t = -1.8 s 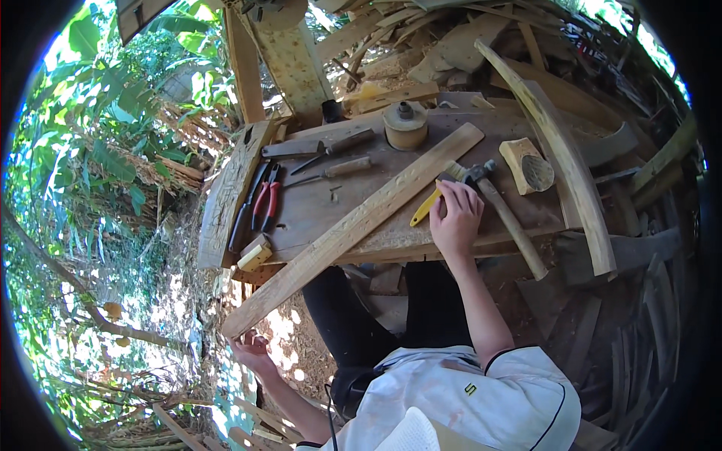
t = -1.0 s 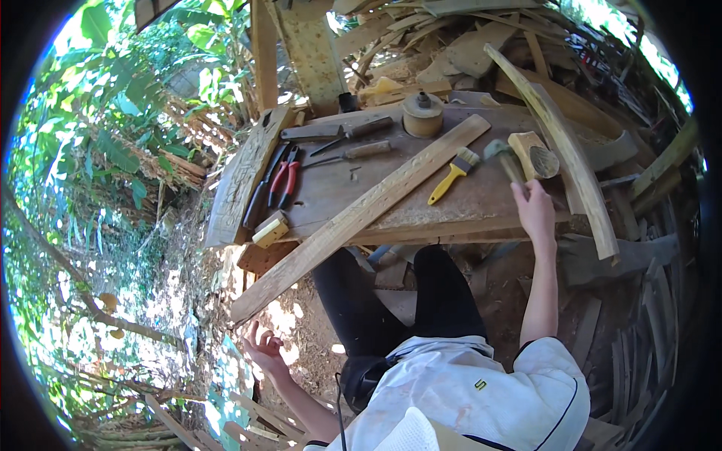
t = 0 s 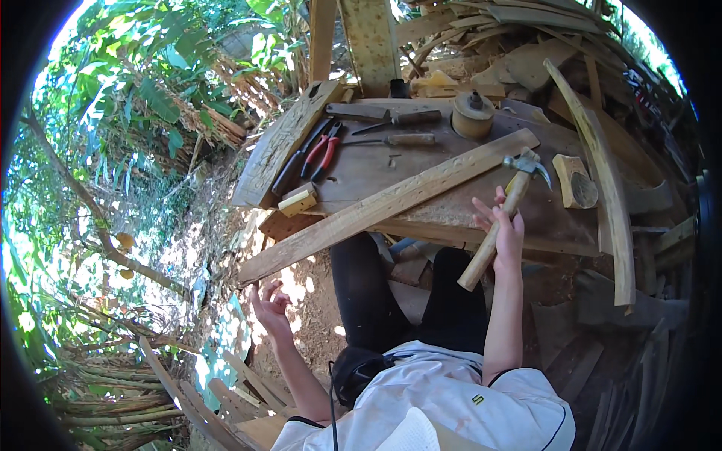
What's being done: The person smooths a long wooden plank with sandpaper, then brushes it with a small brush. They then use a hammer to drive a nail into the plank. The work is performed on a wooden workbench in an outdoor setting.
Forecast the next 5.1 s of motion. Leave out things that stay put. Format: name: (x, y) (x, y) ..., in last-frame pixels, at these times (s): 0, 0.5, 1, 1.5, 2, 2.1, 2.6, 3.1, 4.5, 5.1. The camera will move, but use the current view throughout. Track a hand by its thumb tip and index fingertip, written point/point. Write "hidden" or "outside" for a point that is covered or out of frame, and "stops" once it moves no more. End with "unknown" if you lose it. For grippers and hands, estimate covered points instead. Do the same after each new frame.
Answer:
small metal nail: hidden hidden hidden hidden (388, 172) (382, 181) (325, 247) (343, 236) (376, 192) (370, 183)
left hand: (249, 288)/(256, 280) (265, 268)/(274, 272) (352, 219)/(352, 225) (394, 156)/(389, 150) (380, 174)/(385, 173) (372, 189)/(377, 183) (325, 252)/(322, 246) (342, 239)/(338, 234) (375, 195)/(371, 193) (368, 188)/(365, 185)

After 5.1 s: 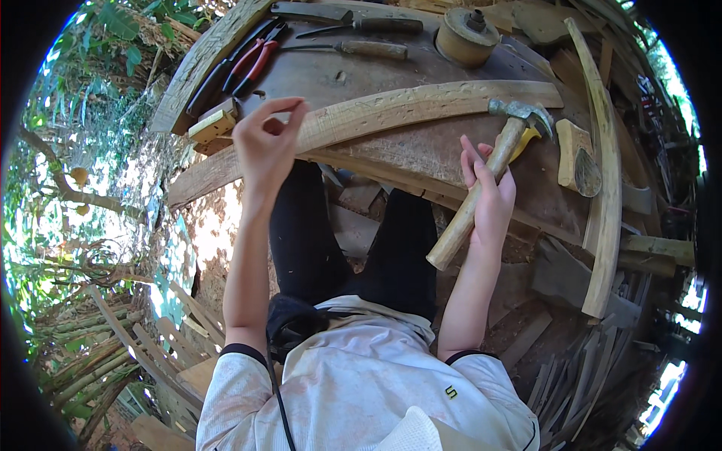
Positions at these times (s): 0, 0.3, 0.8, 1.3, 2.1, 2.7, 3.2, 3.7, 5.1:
small metal nail: (306, 101) (282, 124) (339, 161) (311, 175) (321, 175) (305, 179) (340, 123) (368, 88) (374, 88)
left hand: (302, 108)/(299, 103) (278, 128)/(276, 122) (329, 166)/(328, 159) (304, 178)/(301, 172) (313, 176)/(310, 171) (299, 182)/(296, 176) (333, 128)/(332, 118) (361, 91)/(359, 86) (371, 91)/(369, 84)

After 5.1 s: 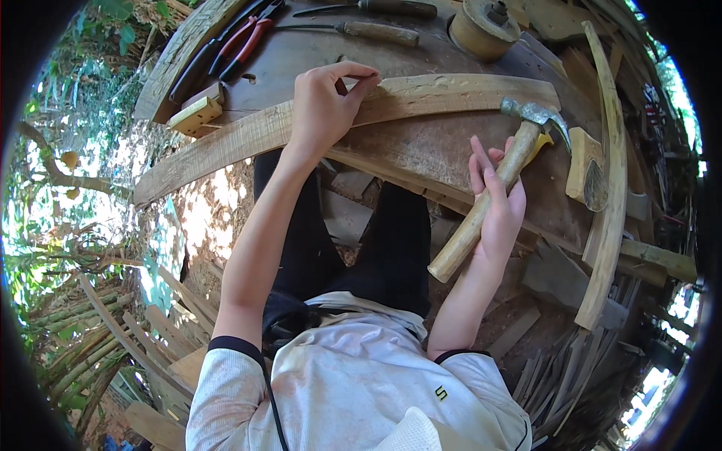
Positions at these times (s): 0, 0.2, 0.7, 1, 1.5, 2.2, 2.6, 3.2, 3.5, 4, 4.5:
claw hammer with wooden handle: (496, 184) (496, 184) (505, 178) (450, 161) (427, 153) (422, 161) (435, 147) (437, 150) (432, 150) (424, 149) (426, 149)
right hand: (492, 165)/(493, 152) (493, 165)/(493, 152) (500, 160)/(489, 147) (459, 132)/(424, 138) (422, 122)/(396, 133) (416, 134)/(396, 144) (439, 121)/(410, 129) (441, 120)/(413, 130) (432, 122)/(406, 131) (416, 125)/(394, 137) (418, 124)/(399, 138)

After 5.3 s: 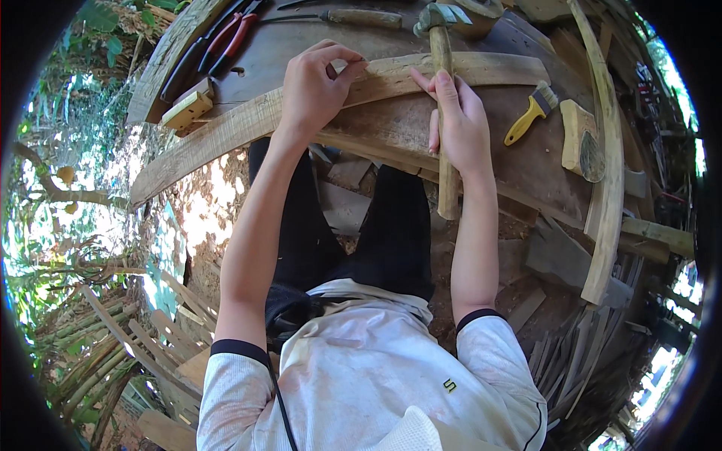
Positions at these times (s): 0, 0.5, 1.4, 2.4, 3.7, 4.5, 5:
claw hammer with wooden handle: (447, 107) (446, 106) (446, 105) (417, 130) (436, 107) (430, 122) (425, 124)
right hand: (445, 71)/(426, 86) (443, 69)/(424, 83) (447, 69)/(424, 84) (413, 95)/(397, 127) (432, 72)/(416, 93) (429, 97)/(404, 119) (420, 99)/(398, 123)

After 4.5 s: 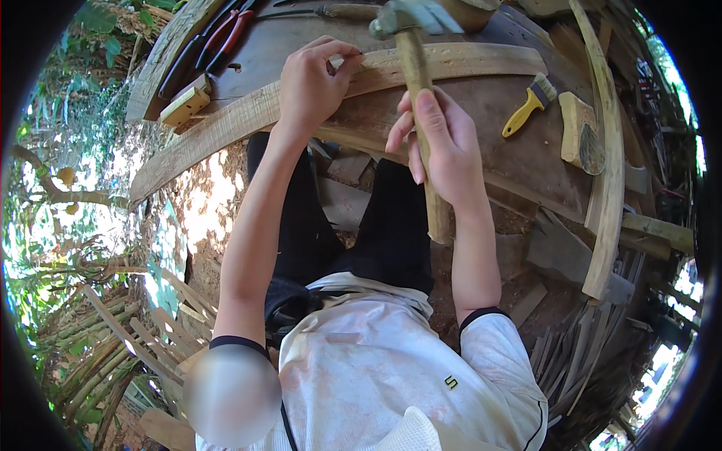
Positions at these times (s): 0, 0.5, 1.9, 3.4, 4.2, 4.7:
claw hammer with wooden handle: (425, 113) (420, 115) (437, 100) (412, 117) (414, 119) (466, 94)
right hand: (423, 88)/(399, 111) (415, 91)/(393, 115) (434, 65)/(418, 88) (409, 84)/(393, 112) (411, 95)/(393, 122) (494, 52)/(429, 63)

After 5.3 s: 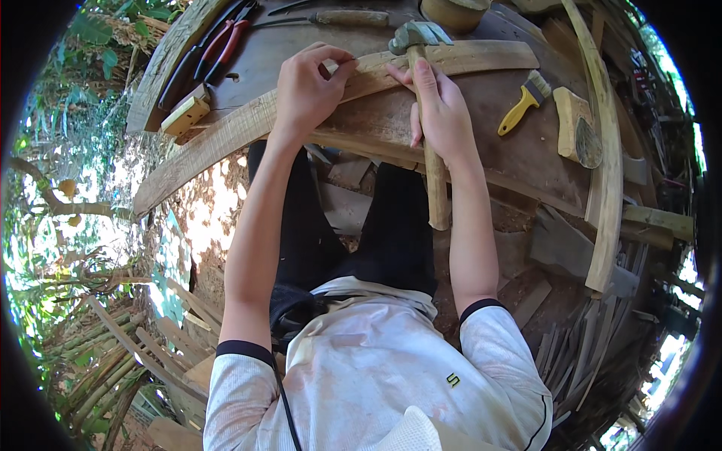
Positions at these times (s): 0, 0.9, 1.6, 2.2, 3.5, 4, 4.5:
claw hammer with wooden handle: (429, 118) (429, 118) (414, 124) (417, 117) (425, 120) (408, 127) (405, 129)
right hand: (424, 59)/(406, 87) (423, 59)/(405, 85) (391, 64)/(382, 100) (402, 60)/(387, 93) (413, 64)/(397, 87) (386, 70)/(375, 101) (384, 70)/(373, 103)

